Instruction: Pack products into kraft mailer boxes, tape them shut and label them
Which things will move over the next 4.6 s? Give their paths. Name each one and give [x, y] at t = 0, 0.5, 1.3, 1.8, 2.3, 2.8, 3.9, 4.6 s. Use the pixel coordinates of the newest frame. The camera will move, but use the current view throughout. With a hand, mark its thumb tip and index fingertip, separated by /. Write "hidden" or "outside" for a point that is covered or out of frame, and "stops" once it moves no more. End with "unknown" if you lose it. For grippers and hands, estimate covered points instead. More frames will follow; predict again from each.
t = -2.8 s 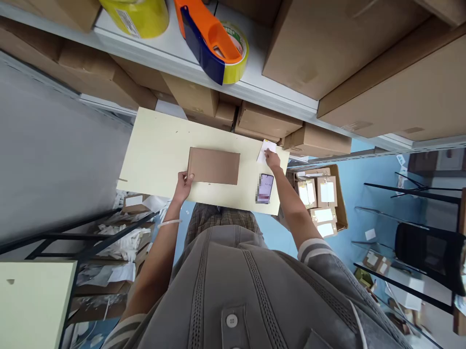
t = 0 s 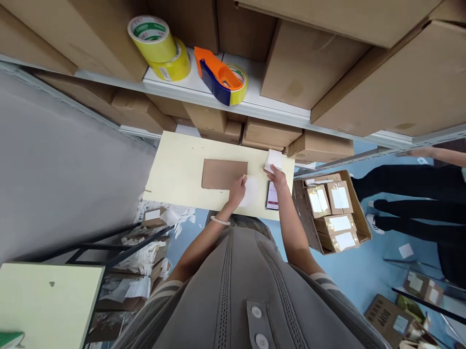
white shipping label: [250, 191] [202, 181] [137, 210] [76, 200] [73, 204] [89, 200] [96, 179] [106, 180]
folded strip of white labels: [274, 161] [270, 171] stops
label backing paper: hidden hidden hidden hidden hidden hidden [78, 196] [47, 221]
left hand: [248, 176]/[248, 185] [189, 164]/[197, 175] [101, 200]/[116, 194] [65, 209]/[87, 204] [80, 208]/[98, 203] [95, 203]/[110, 200] [59, 213]/[60, 219] [58, 219]/[49, 221]
right hand: [270, 164]/[271, 167] [243, 173]/[239, 174] [129, 186]/[135, 187] [83, 216]/[61, 205] [84, 212]/[68, 206] [92, 204]/[96, 201] [117, 171]/[135, 177] [116, 163]/[133, 170]

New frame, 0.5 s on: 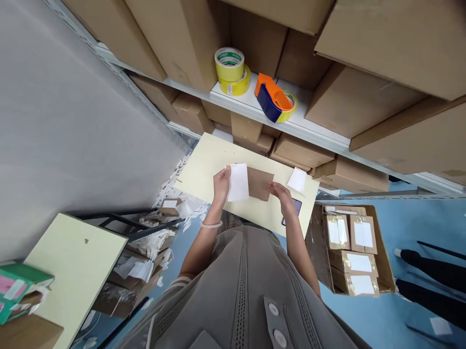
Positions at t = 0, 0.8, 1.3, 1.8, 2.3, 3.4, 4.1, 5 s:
white shipping label: [237, 182] [193, 193] [155, 174] [153, 177] [164, 177] [171, 162] [176, 164] [167, 168]
label backing paper: hidden hidden hidden hidden hidden [146, 172] [111, 186] hidden
left hand: [231, 166]/[234, 177] [174, 179]/[180, 177] [148, 179]/[157, 179] [157, 181]/[166, 180] [169, 180]/[175, 180] [131, 182]/[129, 187] [118, 187]/[112, 187] [157, 166]/[164, 160]
right hand: [273, 183]/[268, 184] [193, 172]/[195, 175] [156, 188]/[145, 175] [161, 185]/[151, 178] [167, 180]/[167, 179] [190, 159]/[196, 166] [190, 153]/[196, 160] [180, 168]/[182, 166]

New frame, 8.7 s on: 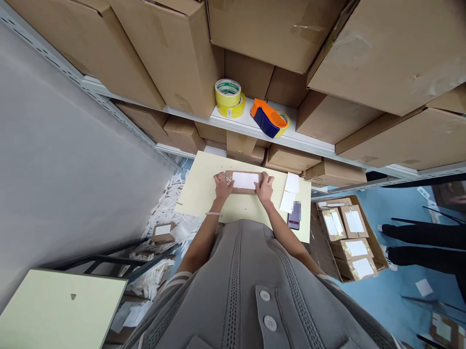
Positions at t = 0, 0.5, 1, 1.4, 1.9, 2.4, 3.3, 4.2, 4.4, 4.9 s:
kraft mailer box: [245, 182] [245, 182] [245, 182] [244, 179] [233, 178] [198, 163] [200, 166] stops
white shipping label: [245, 180] [245, 180] [245, 179] [245, 175] [233, 173] [197, 159] stops
left hand: [233, 181]/[227, 174] [232, 184]/[234, 175] [232, 184]/[233, 174] [229, 184]/[221, 176] [212, 181]/[213, 178] [176, 172]/[178, 168] unknown
right hand: [257, 183]/[261, 174] [258, 187]/[256, 176] [257, 186]/[257, 175] [265, 185]/[269, 181] [253, 179]/[251, 179] [216, 158]/[217, 160] [255, 192]/[251, 188] [128, 278]/[129, 268] [74, 324]/[91, 303] [102, 319]/[122, 296]

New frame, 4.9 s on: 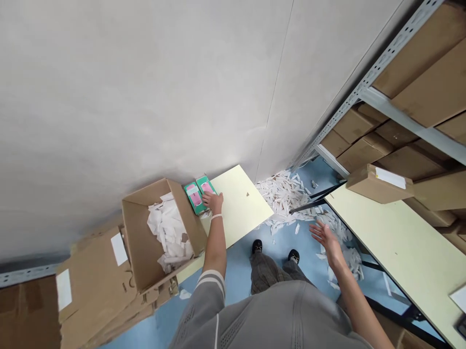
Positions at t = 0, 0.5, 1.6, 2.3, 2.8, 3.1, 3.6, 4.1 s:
green and pink product box: [206, 188] [213, 191] [377, 229] [418, 252] [420, 238] [432, 238] [425, 243] [432, 236]
left hand: [221, 193]/[205, 191] [222, 202]/[207, 196] [394, 260]/[391, 232] [450, 270]/[444, 246] [444, 240]/[444, 231] [460, 236]/[450, 227] [460, 258]/[444, 241] outside/[454, 232]
right hand: [325, 223]/[315, 220] [309, 219]/[301, 216] [409, 254]/[403, 236] [444, 253]/[436, 251] [450, 234]/[443, 235] outside/[454, 238] [455, 244]/[452, 247] [457, 252]/[459, 241]

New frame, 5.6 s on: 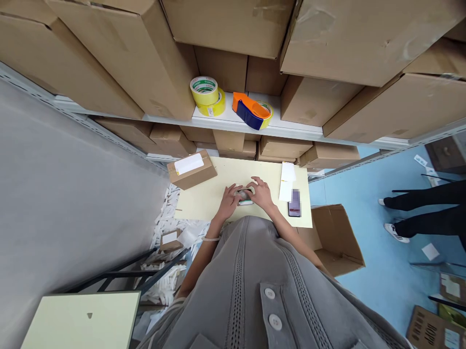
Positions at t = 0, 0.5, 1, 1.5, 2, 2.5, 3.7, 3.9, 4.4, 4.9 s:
green and pink product box: [245, 196] [243, 196] [244, 196] [239, 188] [231, 181] [239, 192] stops
white bottle with silver lid: hidden [241, 190] [240, 187] [239, 183] [267, 156] [270, 156] [203, 151] [203, 153] [231, 142] [225, 150]
left hand: [241, 196]/[246, 200] [247, 205]/[241, 183] [247, 202]/[244, 182] [243, 195]/[239, 178] [236, 189]/[229, 172] [247, 177]/[236, 148] [220, 153]/[214, 134] [223, 155]/[215, 134] [212, 159]/[220, 138] [212, 145]/[224, 143]
right hand: [246, 190]/[246, 189] [243, 196]/[245, 185] [244, 199]/[243, 182] [240, 193]/[240, 178] [290, 155]/[291, 149] [287, 161]/[277, 161] [228, 168]/[202, 174] [231, 170]/[202, 179] [237, 177]/[246, 160] [228, 175]/[246, 148]

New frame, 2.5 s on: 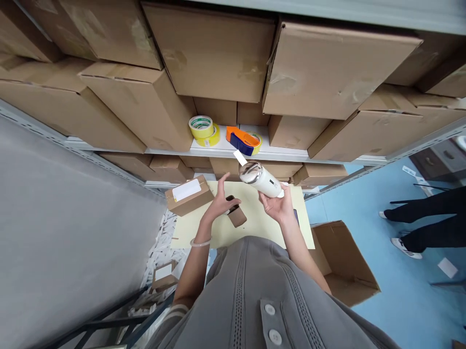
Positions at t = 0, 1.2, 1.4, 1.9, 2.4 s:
white bottle with silver lid: [262, 179] [200, 181] [200, 183] [225, 172] [220, 180]
left hand: [242, 201]/[231, 174] [215, 182]/[210, 164] [218, 183]/[211, 164] [208, 190]/[215, 169] [208, 175]/[219, 172]
right hand: [278, 184]/[269, 183] [223, 196]/[199, 202] [225, 197]/[199, 207] [231, 203]/[239, 187] [223, 202]/[238, 177]

